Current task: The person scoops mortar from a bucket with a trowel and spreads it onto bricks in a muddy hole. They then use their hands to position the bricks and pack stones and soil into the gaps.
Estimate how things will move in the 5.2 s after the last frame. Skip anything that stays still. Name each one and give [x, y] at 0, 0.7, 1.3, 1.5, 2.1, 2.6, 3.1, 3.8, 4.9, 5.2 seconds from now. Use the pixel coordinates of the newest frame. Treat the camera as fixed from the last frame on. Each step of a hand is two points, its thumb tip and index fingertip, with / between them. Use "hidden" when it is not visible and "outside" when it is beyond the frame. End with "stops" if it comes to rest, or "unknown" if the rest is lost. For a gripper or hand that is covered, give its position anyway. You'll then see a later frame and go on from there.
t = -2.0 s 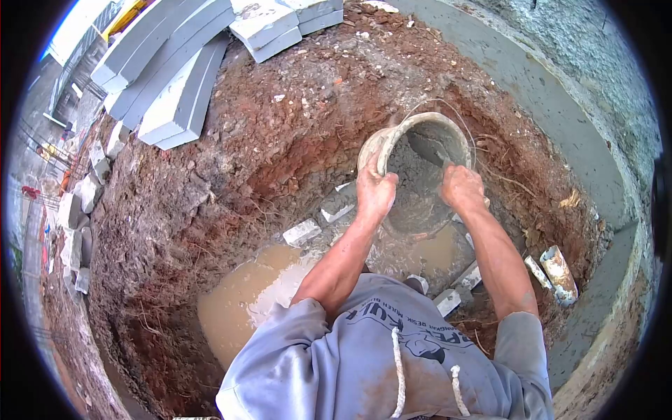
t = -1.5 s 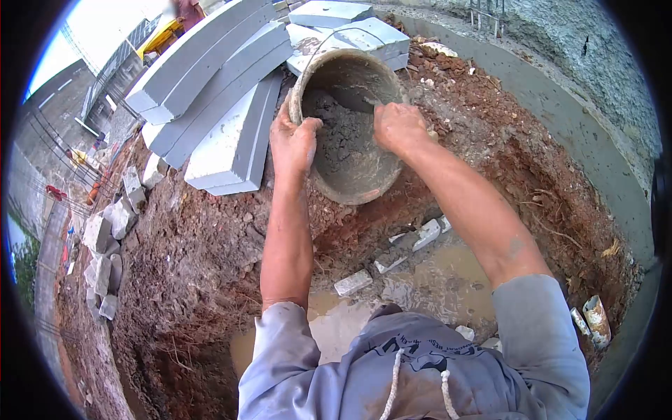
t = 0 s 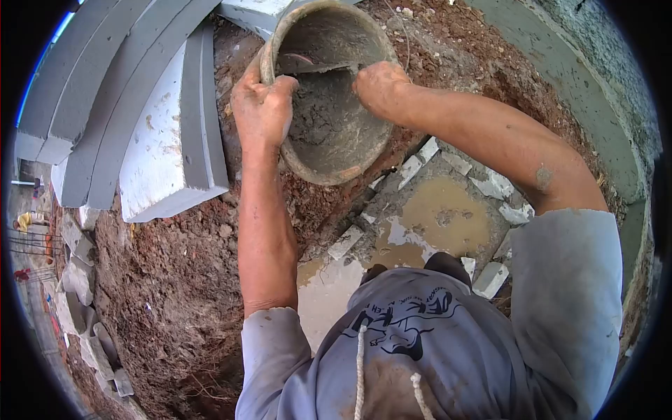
mortar-stained bucket with wire handle: [328, 92] [340, 104] [348, 110] [341, 109] [340, 104] [330, 96] [331, 96] [295, 81] [235, 88] [309, 54]
steel trowel with wooden handle: [341, 68] [342, 131] [383, 92] [369, 125] [352, 150] [330, 137] [341, 131] [371, 116] [505, 161] [504, 160]
left hand: [287, 78]/[277, 54] [329, 97]/[310, 62] [360, 120]/[343, 69] [337, 117]/[316, 69] [331, 110]/[311, 59] [322, 97]/[304, 69] [332, 94]/[313, 64] [249, 92]/[230, 73] [174, 86]/[171, 92] [299, 106]/[265, 122]
right hand: [380, 97]/[369, 90] [367, 160]/[360, 154] [390, 130]/[388, 121] [387, 147]/[384, 141] [361, 173]/[364, 167] [330, 184]/[328, 175] [332, 175]/[331, 173] [376, 134]/[381, 134] [512, 172]/[511, 175] [513, 170]/[511, 169]

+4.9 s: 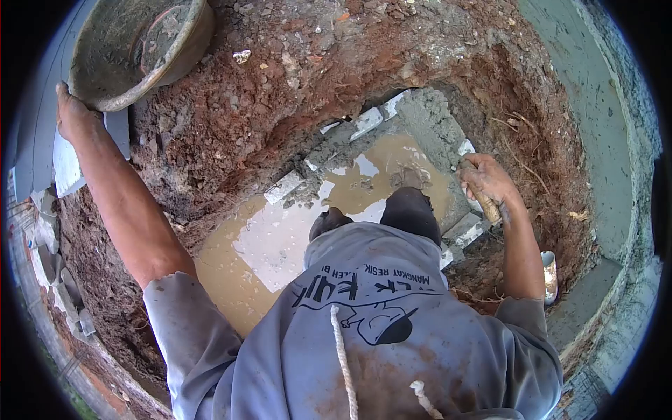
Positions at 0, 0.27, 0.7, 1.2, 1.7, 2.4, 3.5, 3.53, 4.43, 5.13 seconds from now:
mortar-stained bucket with wire handle: [142, 47] [166, 21] stops
steel trowel with wooden handle: [458, 160] [469, 149] [440, 134] [421, 102] [400, 95] [407, 112] [406, 123] [407, 124] [449, 135] [453, 91]
left hand: [66, 85]/[71, 84] [94, 137]/[85, 150] [375, 147]/[369, 148] [386, 126]/[394, 130] [381, 117]/[384, 113] [373, 125]/[385, 120] [372, 127]/[381, 123] [372, 127]/[380, 125] [316, 183]/[318, 185] [124, 182]/[130, 159]
right hand: [460, 177]/[461, 179] [477, 166]/[475, 163] [449, 142]/[445, 136] [429, 106]/[426, 101] [412, 103]/[409, 100] [414, 116]/[415, 125] [412, 126]/[415, 136] [413, 128]/[416, 138] [450, 153]/[452, 145] [435, 141]/[451, 128]

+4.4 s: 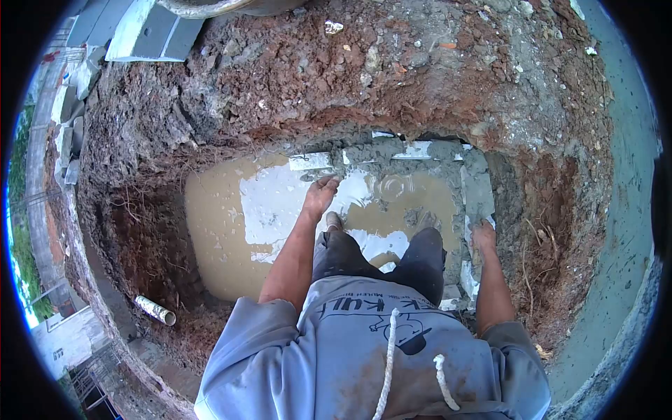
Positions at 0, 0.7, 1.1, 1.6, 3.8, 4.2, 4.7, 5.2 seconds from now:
mortar-stained bucket with wire handle: [233, 5] [233, 5] outside outside [345, 20] outside [312, 16] [291, 6]
steel trowel with wooden handle: [479, 210] [503, 183] outside outside hidden [327, 43] [270, 66] [229, 44]
left hand: [336, 179]/[337, 181] [161, 84]/[179, 65] outside [215, 15]/outside unknown
right hand: [470, 226]/[476, 220] [457, 217]/[479, 214] outside [304, 66]/[320, 51] [344, 37]/[356, 26] [334, 62]/[348, 59] [250, 85]/[259, 93] [215, 72]/[230, 69]

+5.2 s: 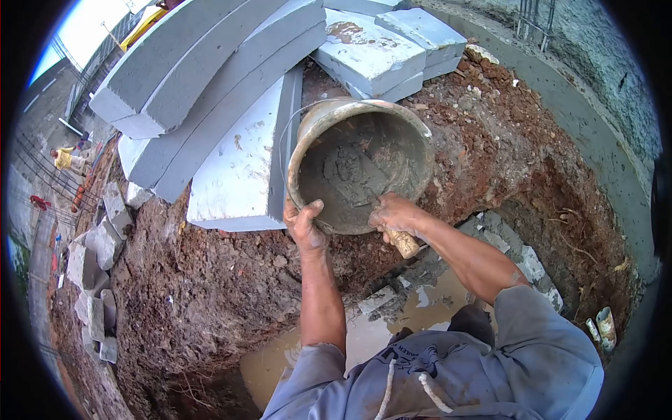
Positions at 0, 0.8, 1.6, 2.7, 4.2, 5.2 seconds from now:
mortar-stained bucket with wire handle: [360, 165] [348, 162] [328, 216] [46, 216] hidden hidden
steel trowel with wooden handle: [373, 199] [330, 183] [471, 285] [487, 303] [516, 273] [502, 219]
left hand: [315, 208]/[301, 177] [306, 207]/[286, 177] [283, 265]/[256, 232] [43, 255]/[50, 286] [469, 261]/[463, 265] [474, 230]/[476, 228]
right hand: [371, 224]/[377, 220] [326, 208]/[331, 205] [500, 330]/[499, 315] [497, 329]/[496, 325] [516, 282]/[512, 283] [508, 225]/[507, 223]

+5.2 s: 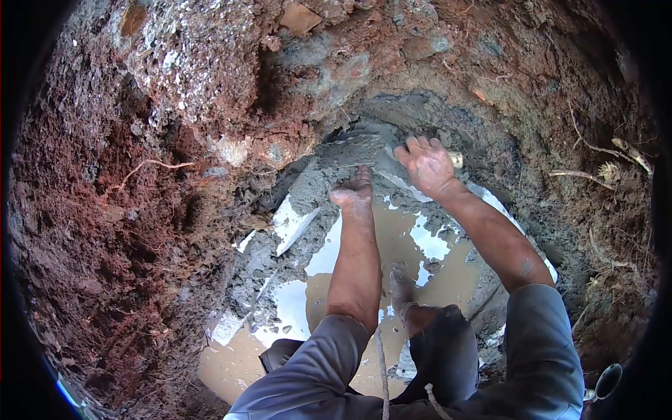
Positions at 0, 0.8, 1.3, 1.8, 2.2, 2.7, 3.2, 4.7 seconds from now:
steel trowel with wooden handle: [386, 147] [382, 162] [345, 193] [372, 238] [338, 204] [323, 215] [368, 230] [405, 275]
left hand: [332, 179]/[343, 167] [335, 184]/[345, 175] [324, 194]/[334, 179] [323, 188]/[342, 183] [297, 200]/[303, 190] [323, 163]/[309, 154] [321, 186]/[307, 168] [284, 309]/[288, 300]
right hand: [411, 161]/[406, 155] [396, 172]/[403, 174] [366, 198]/[375, 197] [385, 242]/[378, 260] [341, 210]/[327, 224] [324, 221]/[312, 236] [352, 240]/[354, 246] [407, 302]/[409, 297]

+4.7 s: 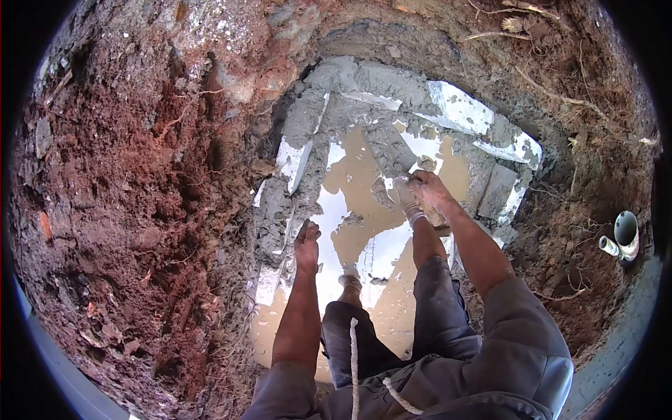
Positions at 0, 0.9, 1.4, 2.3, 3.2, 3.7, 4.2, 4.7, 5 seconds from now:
steel trowel with wooden handle: [399, 164] [436, 238] [387, 281] [287, 300] [305, 284] [335, 264] [291, 289] [422, 247] [452, 264]
left hand: [310, 228]/[311, 222] [328, 278]/[322, 262] [269, 351]/[268, 339] [272, 381]/[273, 369] [262, 384]/[264, 375] [223, 403]/[216, 382] [245, 413]/[234, 391] outside/[207, 412] outside/[200, 417]
right hand: [409, 185]/[410, 182] [446, 264]/[444, 249] [390, 301]/[391, 292] [287, 312]/[294, 305] [299, 299]/[305, 293] [337, 286]/[339, 282] [290, 311]/[296, 306] [405, 262]/[409, 252] [447, 262]/[446, 256]

